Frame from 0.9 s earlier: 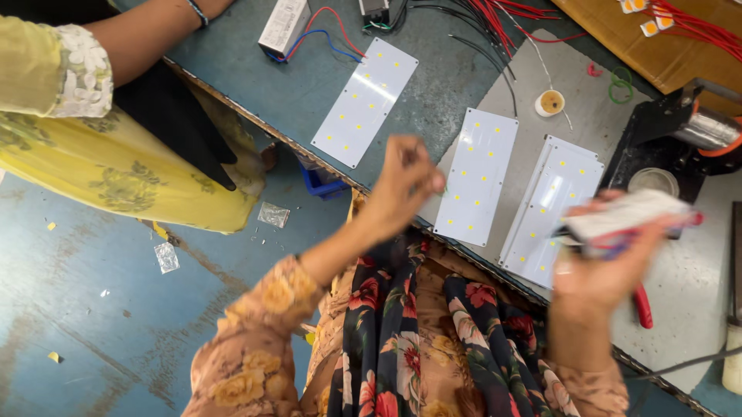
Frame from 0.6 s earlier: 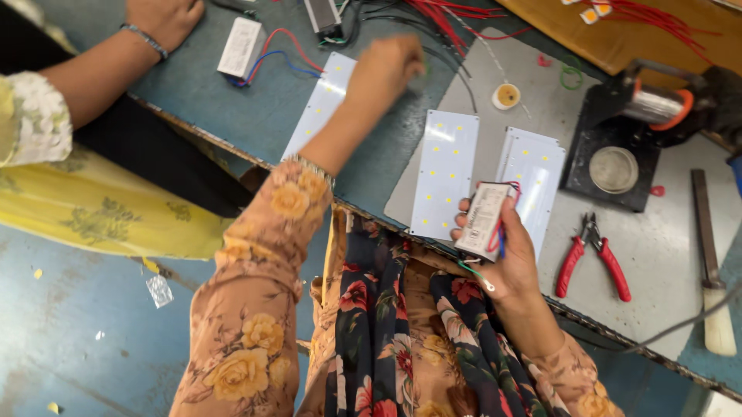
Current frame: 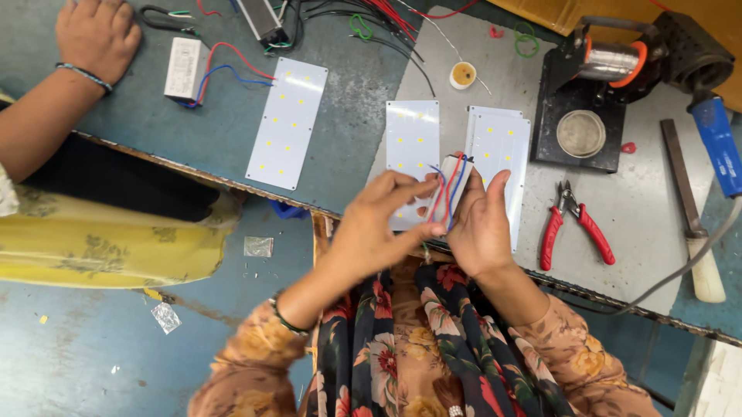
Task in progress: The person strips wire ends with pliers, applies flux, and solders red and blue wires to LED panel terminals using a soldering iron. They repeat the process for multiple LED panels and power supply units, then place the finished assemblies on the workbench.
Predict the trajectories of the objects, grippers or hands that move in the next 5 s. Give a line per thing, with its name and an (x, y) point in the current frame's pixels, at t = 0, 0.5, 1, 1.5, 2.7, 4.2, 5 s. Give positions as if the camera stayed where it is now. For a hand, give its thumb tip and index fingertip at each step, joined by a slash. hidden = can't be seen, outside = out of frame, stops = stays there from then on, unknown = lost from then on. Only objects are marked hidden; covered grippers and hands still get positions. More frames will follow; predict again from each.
white LED driver with red and blue wires: (450, 193) (372, 187) (346, 151) (338, 149) (367, 171) stops
left hand: (443, 229)/(435, 180) (356, 173)/(355, 166) (363, 158)/(358, 149) (370, 168)/(371, 160) (430, 154)/(436, 153) (441, 194)/(428, 176) (437, 194)/(432, 185)
right hand: (513, 174)/(449, 160) (400, 177)/(372, 160) (394, 182)/(401, 138) (388, 159)/(383, 148) (449, 164)/(450, 159) (445, 194)/(444, 181) (447, 194)/(448, 185)

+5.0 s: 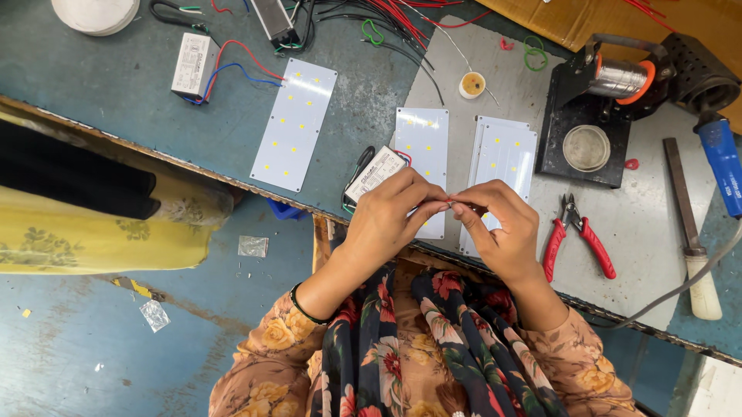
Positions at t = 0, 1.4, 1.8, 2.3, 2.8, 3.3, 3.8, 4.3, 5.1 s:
red-handled cutting pliers: (573, 231) (573, 231) (571, 235) (503, 237) (490, 228) (490, 232) (489, 234) (505, 243) (490, 230)
left hand: (445, 205)/(440, 196) (460, 203)/(458, 194) (463, 200)/(464, 190) (455, 198)/(459, 188) (453, 202)/(458, 192) (453, 204)/(457, 196) (452, 207)/(457, 198) (452, 208)/(456, 198) (447, 208)/(451, 200)
right hand: (455, 205)/(456, 196) (513, 239)/(554, 211) (551, 264)/(612, 236) (484, 256)/(516, 216) (472, 248)/(498, 212) (473, 252)/(497, 216) (474, 251)/(496, 218) (491, 244)/(508, 225) (482, 241)/(494, 211)

